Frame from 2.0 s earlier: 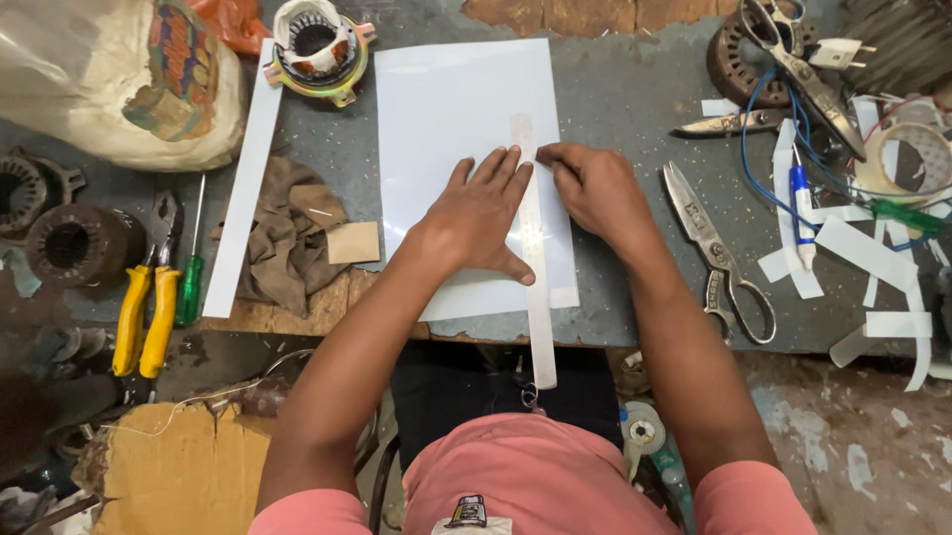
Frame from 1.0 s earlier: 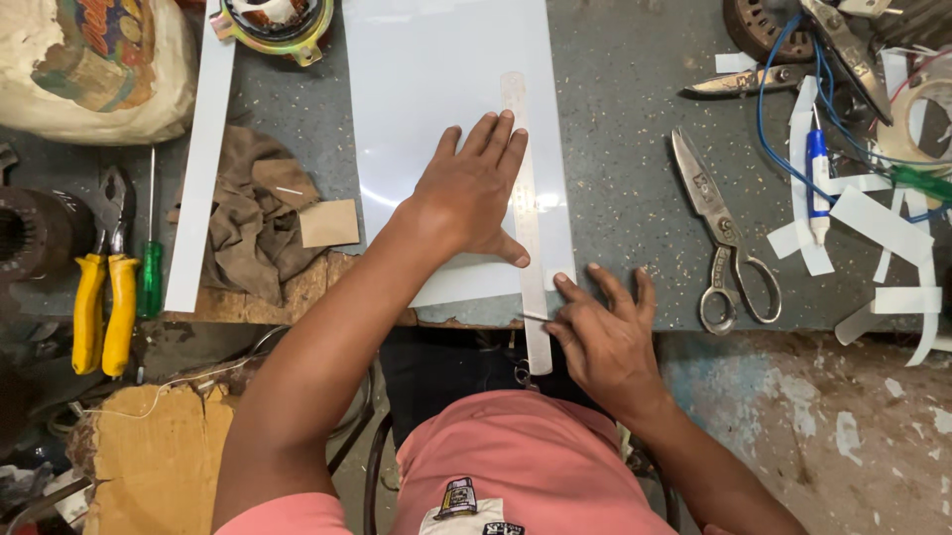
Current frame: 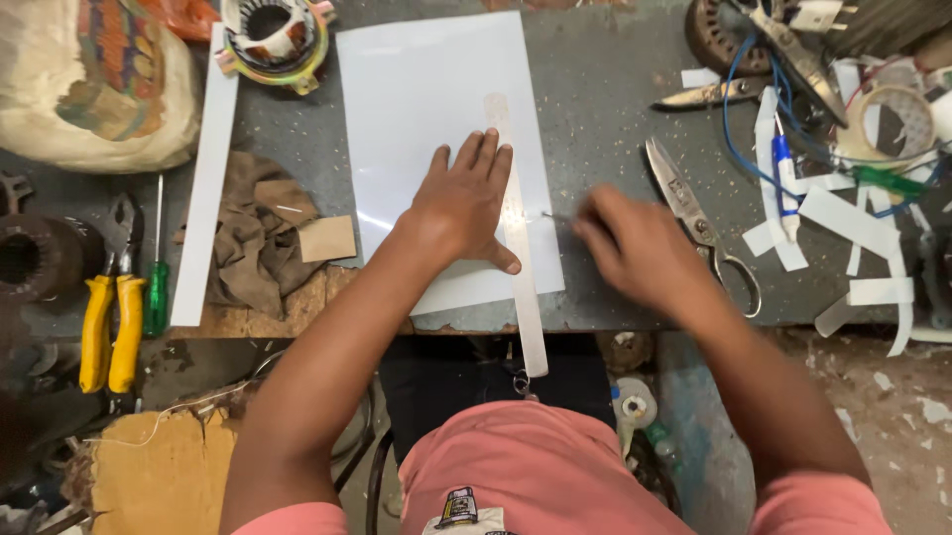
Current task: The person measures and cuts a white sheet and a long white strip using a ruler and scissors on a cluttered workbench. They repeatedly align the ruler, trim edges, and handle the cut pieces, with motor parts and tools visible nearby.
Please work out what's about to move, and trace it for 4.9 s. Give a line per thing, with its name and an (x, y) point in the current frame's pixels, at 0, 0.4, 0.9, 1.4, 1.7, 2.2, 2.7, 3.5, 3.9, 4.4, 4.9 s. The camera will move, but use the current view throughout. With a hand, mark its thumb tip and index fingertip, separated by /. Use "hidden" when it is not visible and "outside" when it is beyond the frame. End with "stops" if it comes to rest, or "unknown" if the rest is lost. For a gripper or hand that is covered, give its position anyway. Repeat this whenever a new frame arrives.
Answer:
white plastic sheet: (443, 149) (435, 143) (445, 148) (444, 151) (449, 148) (454, 192) (520, 251) (387, 420) (273, 444) (276, 424) (284, 421)
steel ruler: (516, 235) (512, 238) (518, 241) (520, 247) (521, 244) (576, 211) (589, 189) stops
small white square piece: (592, 281) (631, 272) stops
thin dark marking tool: (556, 217) (511, 106) (535, 151) hidden hidden hidden hidden hidden hidden hidden hidden
left hand: (514, 278)/(501, 146) (510, 276)/(499, 146) (516, 276)/(504, 147) (514, 280)/(502, 152) (517, 277)/(509, 150) (506, 310)/(525, 241) (542, 385)/(605, 327) (248, 460)/(263, 421) (386, 424)/(392, 400) (410, 411)/(403, 405) (418, 414)/(418, 408)
right hand: (581, 230)/(591, 219) (527, 111)/(515, 101) (552, 164)/(539, 154) (570, 292)/(553, 270) (581, 343)/(581, 329) (591, 341)/(571, 351) (596, 355)/(600, 327) (511, 397)/(481, 391) (434, 420)/(417, 416) (427, 405)/(418, 387) (470, 372)/(469, 362)

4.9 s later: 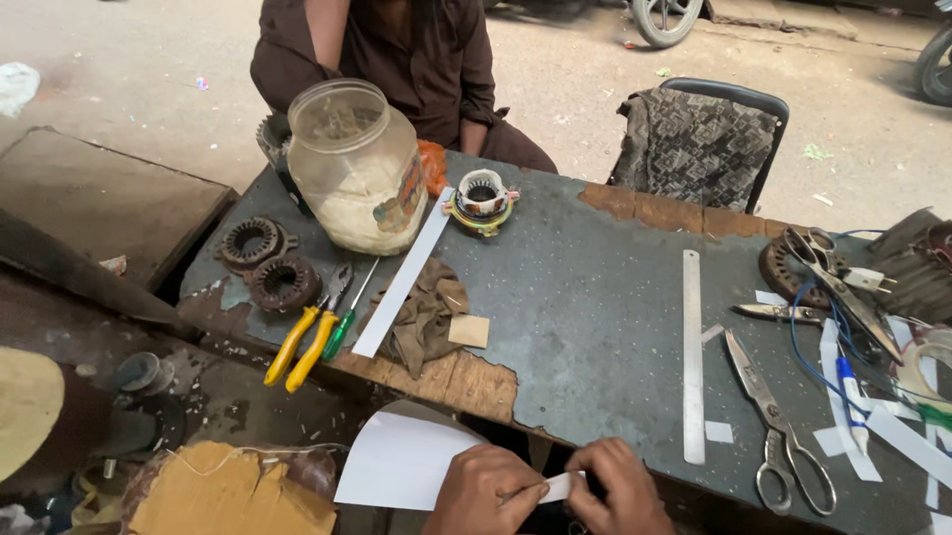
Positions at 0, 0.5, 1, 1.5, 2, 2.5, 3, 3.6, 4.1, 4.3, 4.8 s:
white plastic sheet: (416, 465) (416, 473) (706, 419) (573, 362) (599, 367) (596, 355) (599, 358) (587, 349) (596, 380) (593, 379) (606, 404)
large steel scissors: (773, 416) (773, 416) (773, 416) (773, 416) (767, 391) outside outside outside outside outside outside
left hand: (542, 490)/(539, 487) (533, 476)/(514, 479) (330, 391)/(335, 387) (566, 477)/(579, 458) (589, 469)/(595, 460) (609, 486)/(613, 482) (616, 488)/(615, 473) (607, 492)/(610, 480) (601, 496)/(606, 481) (599, 496)/(603, 480) (592, 496)/(597, 483)
right hand: (574, 481)/(577, 470) (569, 472)/(571, 474) (764, 483)/(765, 477) (624, 477)/(635, 457) (667, 409)/(680, 386) outside outside outside outside outside outside

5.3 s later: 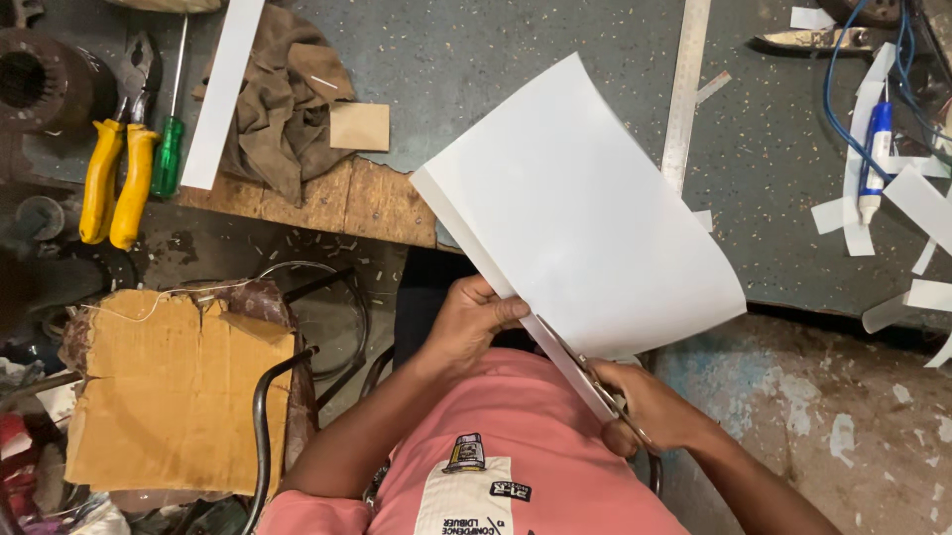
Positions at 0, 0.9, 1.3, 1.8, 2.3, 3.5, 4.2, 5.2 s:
white plastic sheet: (577, 223) (602, 247) (617, 275) (625, 287) (595, 234) (616, 51) stops
large steel scissors: (588, 372) (569, 366) (551, 367) (547, 371) (610, 345) (626, 170) (626, 170) (628, 148)
long white strip: hidden hidden hidden hidden (591, 307) (533, 253) (522, 265) (511, 78)
left hand: (525, 306)/(531, 290) (493, 282)/(500, 267) (504, 299)/(513, 281) (500, 295)/(503, 282) (526, 120)/(532, 93) (489, 290)/(499, 263) (462, 285)/(459, 278) (523, 253)/(524, 239)
right hand: (609, 430)/(587, 400) (599, 425)/(597, 411) (590, 413)/(584, 402) (591, 409)/(590, 395) (601, 381)/(593, 345) (553, 224)/(558, 213) (553, 244)/(564, 236) (650, 202)/(675, 183)

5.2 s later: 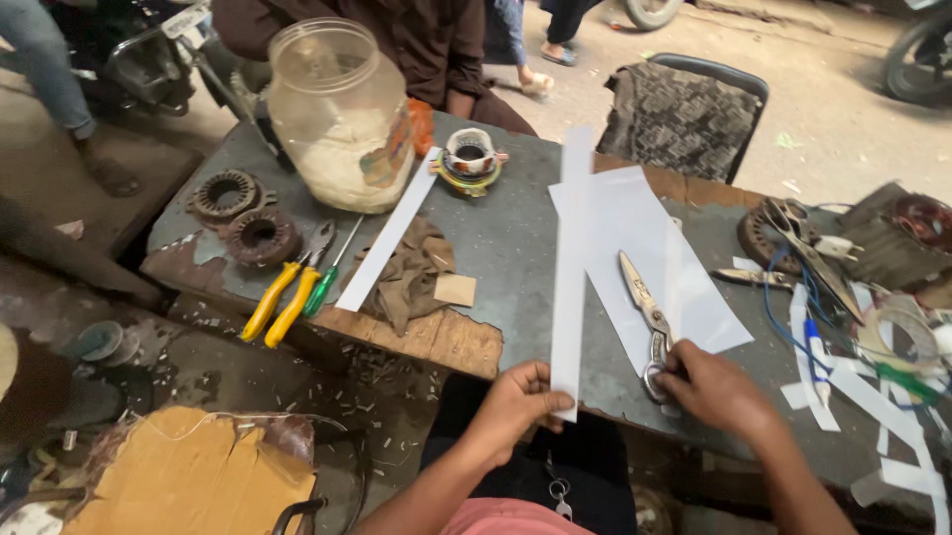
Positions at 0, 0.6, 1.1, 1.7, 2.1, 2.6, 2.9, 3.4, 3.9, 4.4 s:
large steel scissors: (654, 320) (580, 426) (567, 424) (563, 435) (559, 429) (554, 422) (553, 421) (553, 424) (561, 422) (564, 420)
long white strip: (570, 275) (536, 223) (487, 209) (493, 255) (471, 258) (491, 318) (489, 328) (505, 361) (535, 404) (559, 436)
left hand: (570, 397)/(569, 387) (566, 348)/(563, 329) (539, 356)/(546, 347) (525, 343)/(533, 337) (520, 348)/(527, 339) (518, 353)/(523, 348) (491, 325)/(497, 318) (495, 336)/(501, 329) (504, 345)/(510, 336) (511, 347)/(518, 341)
right hand: (659, 378)/(675, 368) (577, 494)/(571, 484) (576, 498)/(570, 481) (571, 503)/(565, 480) (563, 497)/(574, 487) (567, 492)/(563, 478) (570, 493)/(572, 482) (573, 501)/(573, 485) (588, 497)/(575, 483) (588, 495)/(580, 482)

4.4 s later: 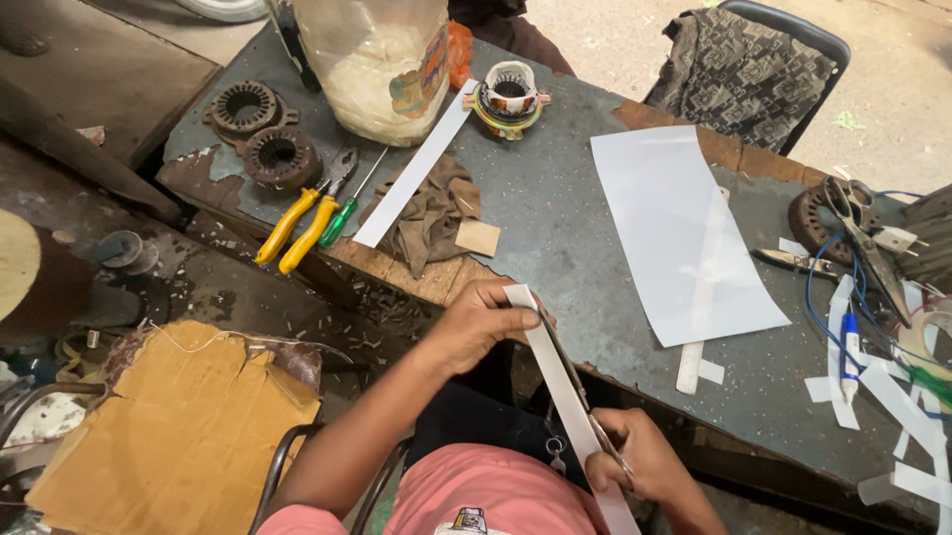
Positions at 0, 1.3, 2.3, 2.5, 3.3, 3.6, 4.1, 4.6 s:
large steel scissors: (579, 394) (637, 342) (642, 330) stops
long white strip: (416, 163) (416, 163) (416, 163) (416, 163) (397, 168) (602, 284) (526, 287) outside
long white strip: (571, 409) (533, 375) (526, 357) (453, 280) (613, 298) (596, 290) (532, 286) outside
left hand: (529, 313)/(537, 308) (484, 310)/(493, 286) (371, 331)/(368, 328) (228, 289)/(226, 291) (355, 248)/(352, 221) (540, 400)/(556, 365) (551, 339)/(546, 299) (619, 305)/(616, 266)
right hand: (593, 469)/(586, 455) (647, 403)/(661, 380) (669, 401)/(676, 393) (746, 372)/(751, 374) (577, 356)/(565, 335) (593, 330)/(561, 315) (554, 407)/(552, 380) outside

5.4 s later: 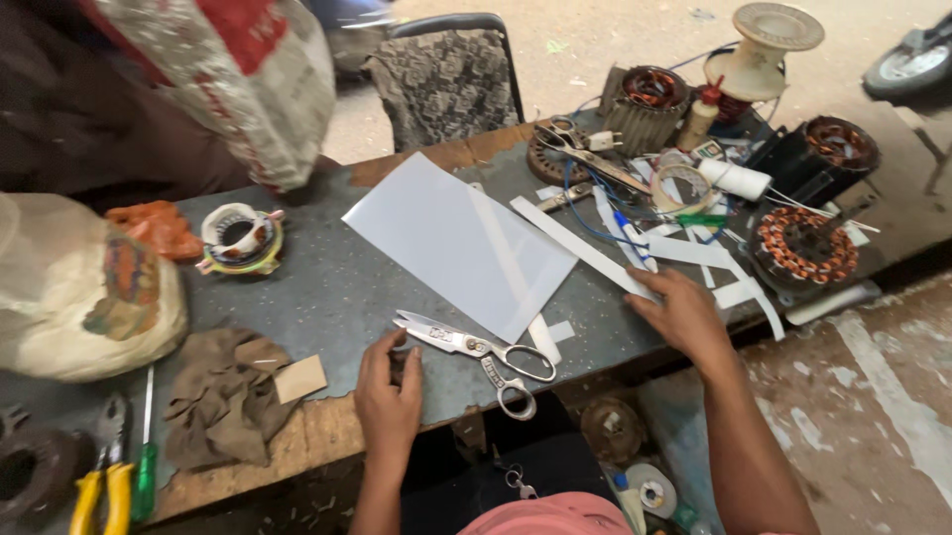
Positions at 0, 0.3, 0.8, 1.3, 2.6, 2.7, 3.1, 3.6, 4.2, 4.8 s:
white plastic sheet: (461, 245) (461, 245) (477, 253) (477, 256) (401, 321) (408, 322) (443, 289) stops
large steel scissors: (479, 349) (479, 349) (479, 349) (479, 349) (519, 376) (545, 369) (611, 330) (621, 401) (595, 398) (596, 401)
long white strip: (583, 250) (565, 235) (606, 255) stops
long white strip: (583, 250) (565, 235) (606, 255) stops
left hand: (414, 351)/(400, 332) (409, 354)/(400, 336) (409, 349)/(400, 335) (404, 354)/(400, 340) (435, 380)/(418, 342) (440, 380)/(423, 342) (487, 345)/(495, 313) (572, 354)/(576, 343) (570, 327)/(572, 311) (570, 325)/(573, 312)
right hand: (631, 301)/(633, 270) (611, 283)/(613, 258) (549, 308)/(513, 283) (549, 310)/(507, 292) (535, 412)/(535, 385) (561, 399)/(567, 369) (629, 372)/(633, 352) (604, 437)/(604, 436) (600, 460)/(590, 444) (596, 446)/(603, 446)

